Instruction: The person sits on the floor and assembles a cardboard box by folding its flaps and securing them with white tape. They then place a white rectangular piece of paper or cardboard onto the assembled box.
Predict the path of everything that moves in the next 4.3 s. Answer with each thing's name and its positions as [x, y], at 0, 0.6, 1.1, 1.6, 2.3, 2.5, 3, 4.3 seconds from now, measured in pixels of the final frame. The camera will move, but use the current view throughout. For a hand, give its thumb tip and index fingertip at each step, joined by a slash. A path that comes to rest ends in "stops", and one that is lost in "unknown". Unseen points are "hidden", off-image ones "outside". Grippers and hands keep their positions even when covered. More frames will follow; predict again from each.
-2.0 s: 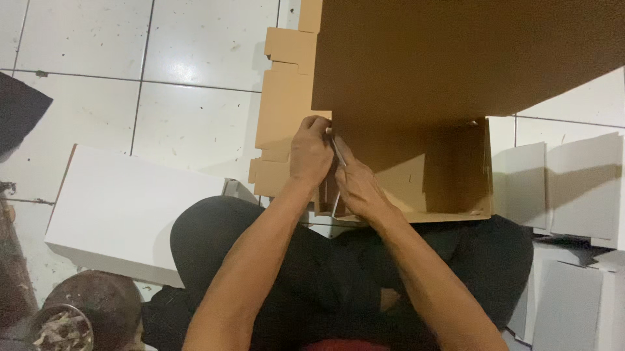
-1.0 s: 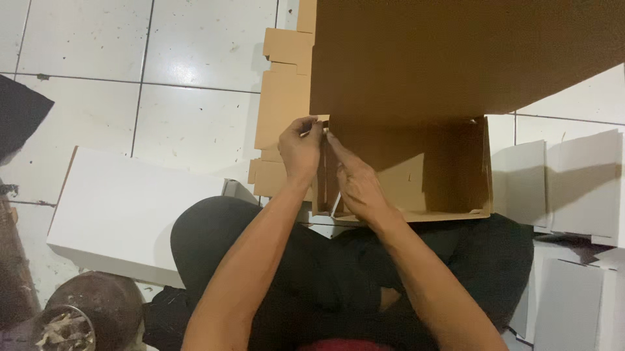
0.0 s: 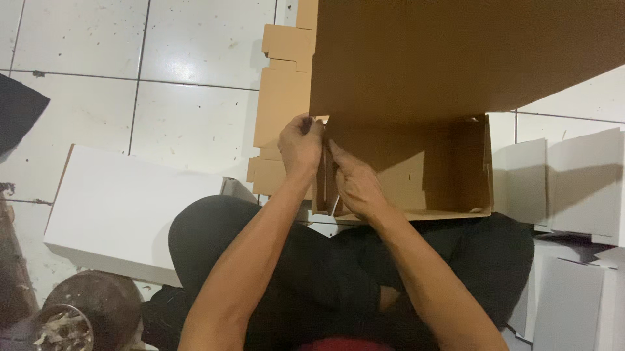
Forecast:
white cardboard box with brown interior: [409, 135] [409, 135] [410, 138] [411, 136] [419, 131] [416, 131] [390, 125] [394, 122]
left hand: [319, 125]/[317, 122] [322, 129]/[321, 112] [333, 170]/[329, 166] [337, 211]/[324, 182] [336, 187]/[331, 171] [341, 185]/[331, 171] [314, 182]/[307, 165] [314, 166]/[302, 130]
right hand: [342, 169]/[328, 142] [336, 173]/[327, 151] [339, 164]/[327, 136] [331, 165]/[343, 147] [381, 205]/[369, 205] [395, 204]/[389, 185] [463, 190]/[460, 199] [451, 183]/[454, 169]

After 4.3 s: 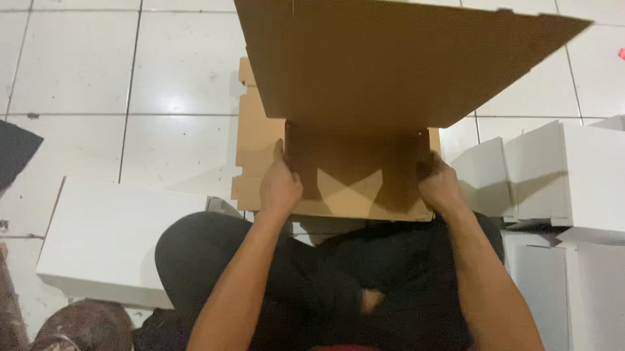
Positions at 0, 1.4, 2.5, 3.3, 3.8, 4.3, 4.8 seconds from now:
white cardboard box with brown interior: [358, 135] [364, 137] [359, 146] [362, 171] [361, 192] stops
left hand: [290, 179]/[276, 148] [283, 104]/[284, 106] [274, 126]/[264, 120] [289, 147]/[290, 132] [270, 172]/[289, 140] [291, 162]/[278, 152] [292, 164]/[278, 162]
right hand: [419, 186]/[420, 172] [462, 123]/[464, 134] [447, 126]/[448, 137] [438, 161]/[444, 158] [443, 193]/[443, 163] [432, 183]/[437, 171] [429, 180]/[436, 176]

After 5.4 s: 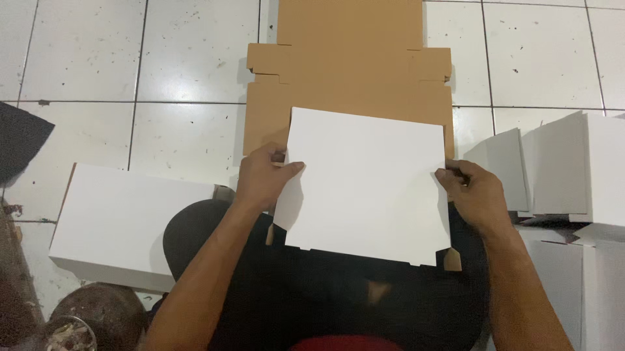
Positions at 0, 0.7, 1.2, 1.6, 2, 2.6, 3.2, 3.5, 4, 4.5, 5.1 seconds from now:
white cardboard box with brown interior: [366, 180] [365, 174] [371, 161] [365, 141] [365, 137] [363, 137] [364, 139] [359, 137] [362, 137] [360, 136] [359, 130]
left hand: [302, 161]/[281, 149] [301, 170]/[284, 162] [305, 159]/[288, 141] [310, 146]/[298, 124] [319, 144]/[300, 118] stops
right hand: [439, 168]/[449, 165] [436, 166]/[449, 158] [439, 157]/[456, 146] [441, 132]/[445, 117] [445, 179]/[442, 158] [432, 211]/[442, 164] [437, 210]/[434, 188] [434, 199]/[438, 192] [437, 193]/[445, 192] [426, 208]/[431, 192] [398, 212]/[401, 222]

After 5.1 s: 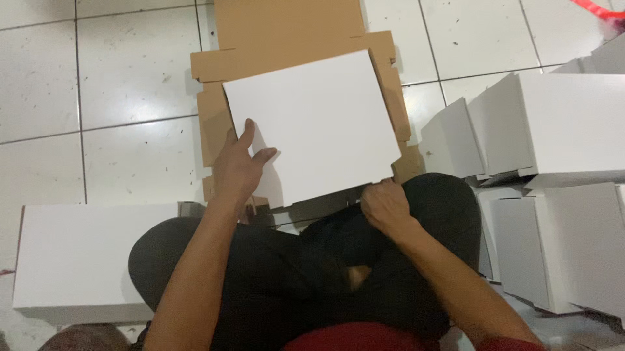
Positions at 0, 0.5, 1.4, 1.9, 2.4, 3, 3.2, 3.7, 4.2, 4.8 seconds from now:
right hand: [367, 200]/[372, 209] [267, 223]/[291, 235] [315, 213]/[315, 219] [320, 214]/[325, 216] [309, 214]/[317, 218] [296, 208]/[299, 214] [301, 211]/[302, 219] [308, 214]/[311, 220] [381, 196]/[380, 191] [364, 161]/[375, 147]

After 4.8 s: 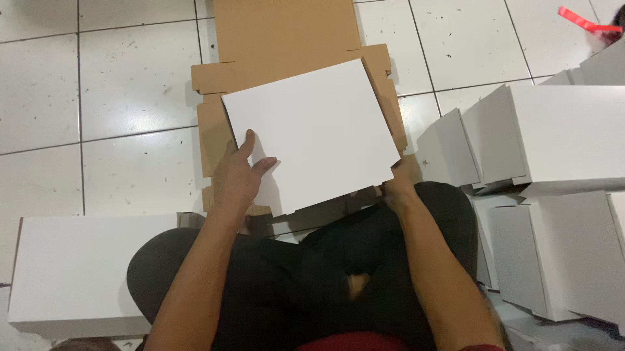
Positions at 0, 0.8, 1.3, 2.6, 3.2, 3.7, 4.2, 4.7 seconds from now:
white cardboard box with brown interior: [311, 136] [311, 136] [311, 136] [311, 135] [308, 132] [306, 119] stops
left hand: [271, 153]/[249, 129] [271, 154]/[248, 130] [270, 155]/[248, 132] [272, 152]/[250, 130] [295, 197]/[262, 138] [258, 174]/[266, 141] [265, 181]/[263, 135] [279, 186]/[265, 136]
right hand: [364, 165]/[375, 152] [369, 164]/[375, 155] [367, 171]/[376, 155] [412, 145]/[385, 135] [354, 165]/[382, 120] [362, 148]/[368, 121] [363, 143]/[388, 114] [370, 136]/[384, 110]

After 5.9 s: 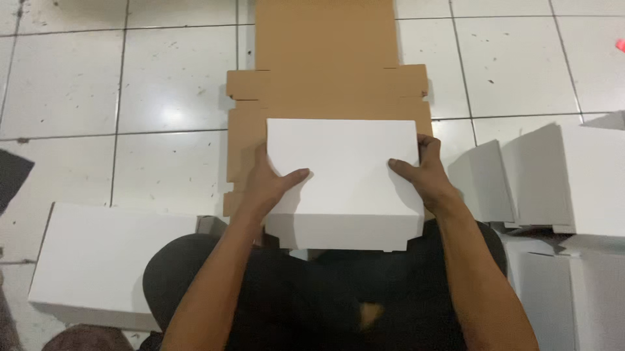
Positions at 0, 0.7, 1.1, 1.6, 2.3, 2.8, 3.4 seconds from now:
left hand: [310, 169]/[271, 141] [304, 157]/[262, 126] [304, 166]/[276, 142] [308, 225]/[315, 170] [291, 215]/[318, 178] [292, 216]/[320, 177] [297, 215]/[324, 175]
right hand: [388, 157]/[415, 133] [396, 168]/[405, 170] [391, 185]/[418, 164] [369, 203]/[382, 169] [372, 223]/[350, 206] [404, 229]/[412, 189] [378, 171]/[415, 132]

